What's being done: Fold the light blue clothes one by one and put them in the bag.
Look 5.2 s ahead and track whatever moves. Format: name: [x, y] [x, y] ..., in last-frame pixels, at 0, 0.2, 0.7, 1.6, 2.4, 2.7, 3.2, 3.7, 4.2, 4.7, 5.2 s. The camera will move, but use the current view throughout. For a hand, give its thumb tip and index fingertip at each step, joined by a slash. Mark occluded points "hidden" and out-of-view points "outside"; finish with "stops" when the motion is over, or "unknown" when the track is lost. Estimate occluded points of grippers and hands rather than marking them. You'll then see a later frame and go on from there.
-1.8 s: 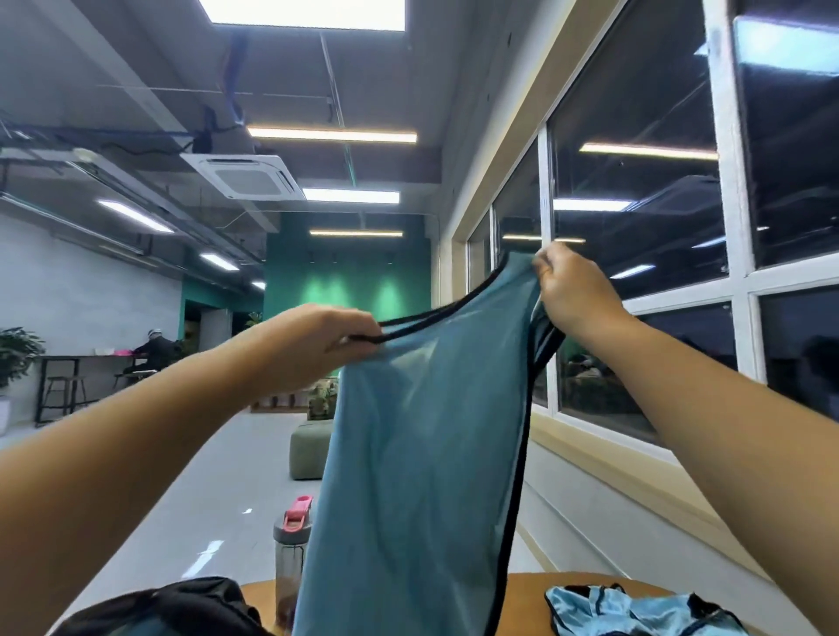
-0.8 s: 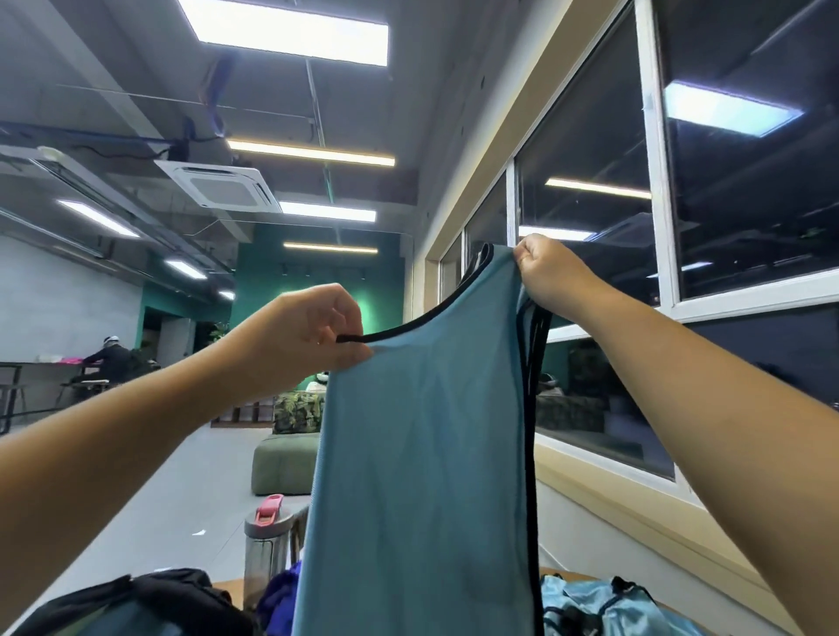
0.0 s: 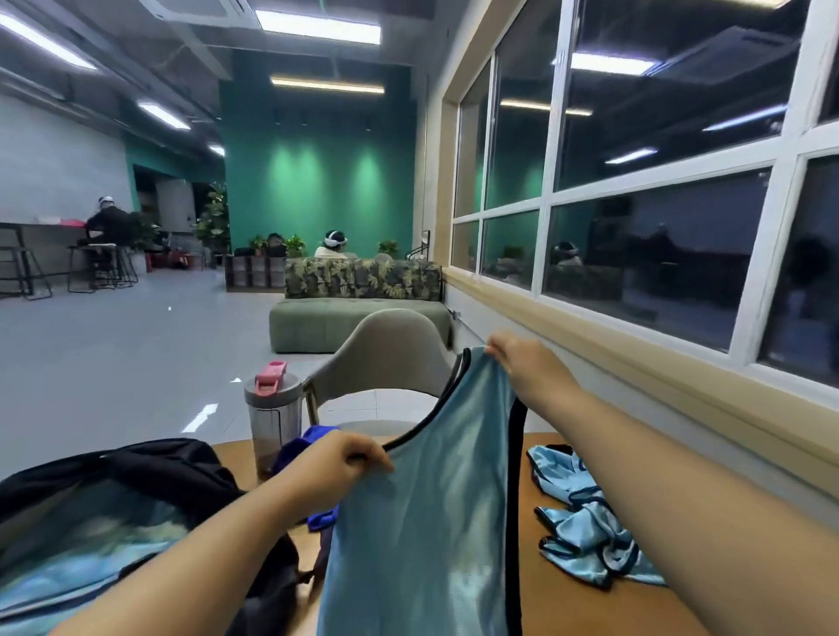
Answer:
light blue vest with black trim: [430, 525] [439, 527] [438, 555] [429, 621] [431, 615] [426, 614] [442, 619] [441, 619] [442, 624] [437, 627] [431, 622]
left hand: [364, 463]/[392, 477] [379, 481]/[398, 478] [373, 521]/[407, 510] [365, 520]/[397, 509] [368, 499]/[365, 502] [365, 485]/[361, 489] [460, 541]/[459, 511] [446, 562]/[454, 523] [443, 560]/[449, 539] [465, 565]/[464, 540] [475, 587]/[476, 534]
right hand: [487, 344]/[494, 360] [479, 366]/[491, 379] [465, 419]/[469, 428] [498, 525]/[483, 510] [488, 508]/[482, 515] [485, 492]/[489, 503] [474, 530]/[475, 531] [471, 586]/[477, 558] [462, 574]/[477, 579] [557, 536]/[535, 529] [443, 506]/[450, 475]

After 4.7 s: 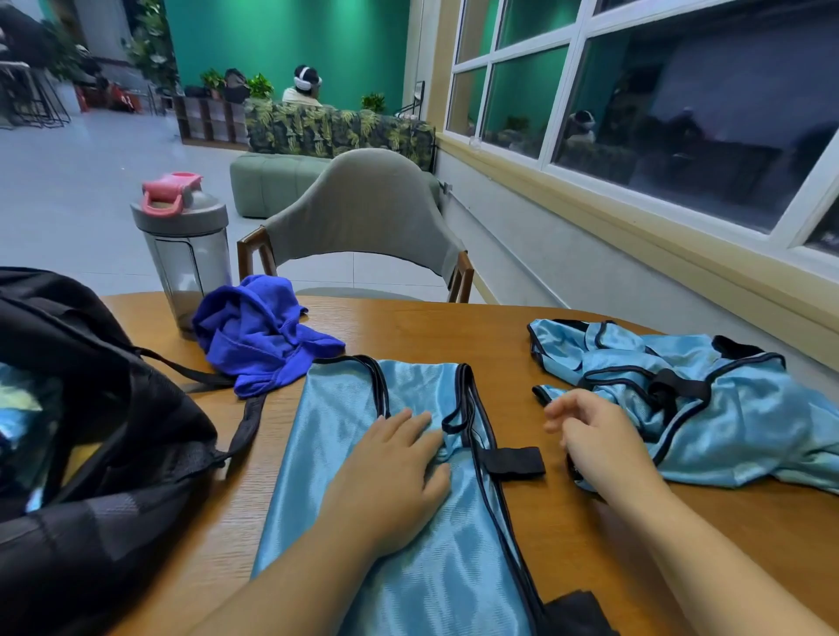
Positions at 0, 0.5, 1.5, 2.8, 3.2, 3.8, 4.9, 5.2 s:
light blue vest with black trim: [406, 518] [398, 508] [408, 521] outside outside outside [394, 604] outside
left hand: [449, 451]/[448, 420] [463, 482]/[466, 415] [417, 411]/[415, 368] outside/[402, 617] outside outside/[465, 593] [385, 535]/[407, 431] [335, 469]/[333, 401]
right hand: [571, 422]/[544, 413] [422, 379]/[434, 344] [430, 358]/[440, 355] [480, 545]/[459, 446] [489, 461]/[473, 452] [447, 450]/[406, 434] [469, 408]/[487, 400] [506, 470]/[503, 459]

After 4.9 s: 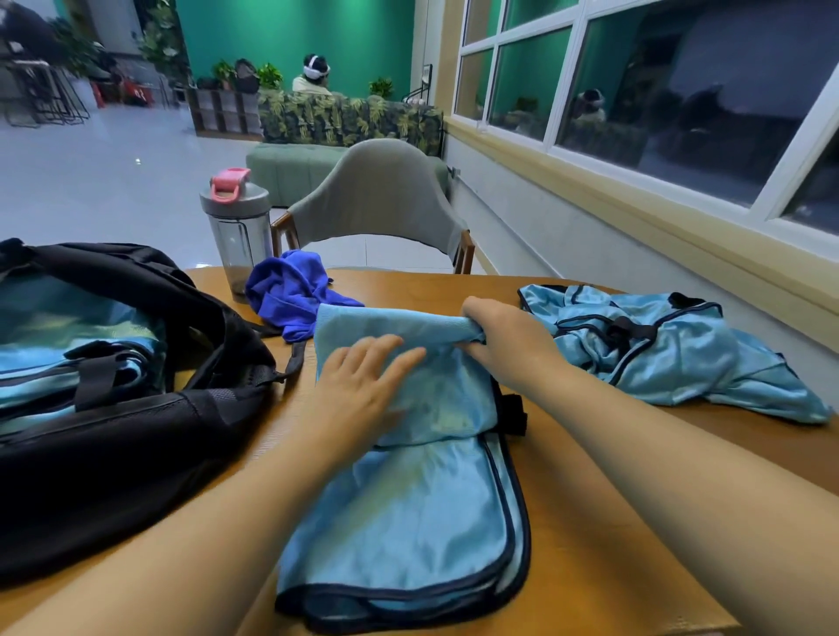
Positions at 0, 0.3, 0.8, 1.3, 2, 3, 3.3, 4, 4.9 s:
light blue vest with black trim: [406, 466] [407, 476] [403, 527] [403, 522] [404, 528] [113, 415] [39, 351] [79, 369] [67, 334]
left hand: [399, 428]/[414, 353] [365, 372]/[363, 322] [321, 599]/[340, 568] [331, 468]/[283, 425] [343, 491]/[306, 445] [9, 309]/outside outside [9, 330]/[49, 325] outside
right hand: [459, 337]/[470, 328] [481, 371]/[477, 359] [497, 606]/[478, 538] [420, 486]/[416, 453] [339, 467]/[351, 450] [210, 319]/[230, 305] [132, 244]/[96, 236] [131, 298]/[90, 298] [97, 307]/[125, 285]

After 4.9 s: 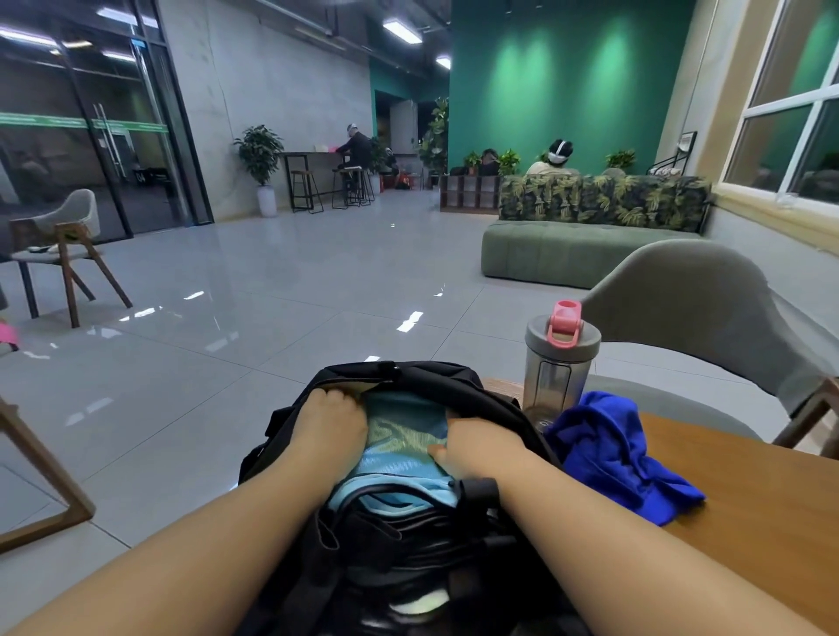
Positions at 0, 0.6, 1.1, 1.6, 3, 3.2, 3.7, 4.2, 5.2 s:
light blue vest with black trim: [400, 459] [396, 462] [395, 462] [409, 484] [397, 482] [402, 479] [393, 487] [454, 543] [454, 543]
left hand: [356, 417]/[356, 402] [359, 429]/[341, 421] [434, 598]/[446, 467] [415, 487]/[421, 475] [425, 504]/[427, 456] [423, 499]/[428, 453] [467, 484]/[468, 468] outside outside
right hand: [430, 440]/[446, 412] [431, 460]/[435, 435] [445, 521]/[444, 451] [444, 609]/[444, 484] [429, 498]/[425, 456] [430, 508]/[436, 458] [489, 507]/[462, 471] outside/[725, 606] outside

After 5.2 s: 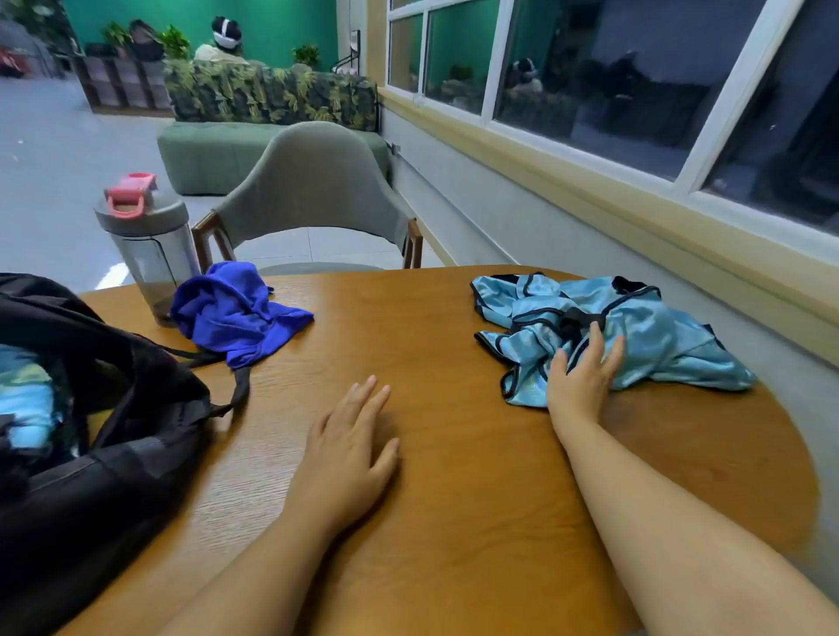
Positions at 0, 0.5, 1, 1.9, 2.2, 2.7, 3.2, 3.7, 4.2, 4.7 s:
light blue vest with black trim: [596, 338] [606, 341] [638, 353] [492, 436] [433, 457] [396, 562] [390, 584] [415, 588] [391, 591] [321, 521]
left hand: [393, 440]/[385, 377] [399, 439]/[389, 377] [408, 443]/[395, 384] [294, 428]/[310, 400] [220, 452]/[236, 406] [173, 475]/[198, 375] [211, 484]/[219, 499] [269, 409]/[286, 434] [275, 360]/[282, 357] [164, 195]/[142, 162]
right hand: [561, 350]/[597, 323] [587, 361]/[590, 364] [570, 389]/[586, 373] [465, 428]/[456, 396] [439, 435]/[452, 390] [392, 407]/[416, 433] [334, 482]/[333, 479] [359, 484]/[329, 500] [382, 475]/[372, 453] [405, 342]/[395, 320]

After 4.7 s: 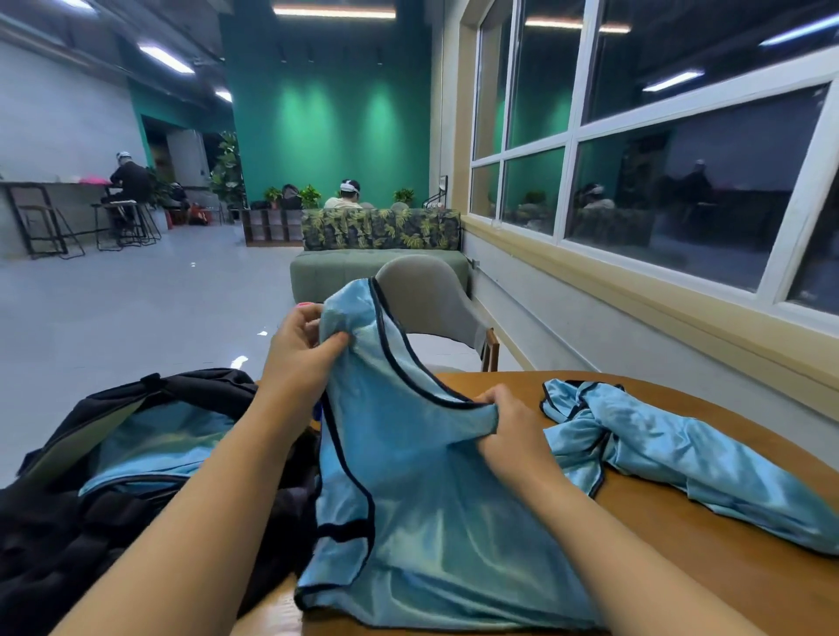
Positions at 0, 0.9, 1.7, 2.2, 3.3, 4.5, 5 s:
light blue vest with black trim: [439, 505] [446, 553] [441, 565] [430, 552] [382, 441] [392, 453] [385, 449]
left hand: [347, 330]/[343, 315] [326, 364]/[318, 327] [319, 419]/[327, 409] [297, 387]/[276, 389] [231, 256]/[231, 273] [362, 317]/[370, 278] [318, 301]/[345, 287]
right hand: [482, 430]/[475, 412] [459, 464]/[475, 461] [461, 447]/[455, 446] [441, 443]/[434, 434] [509, 220]/[519, 242] [377, 292]/[373, 293] [386, 266]/[377, 291]

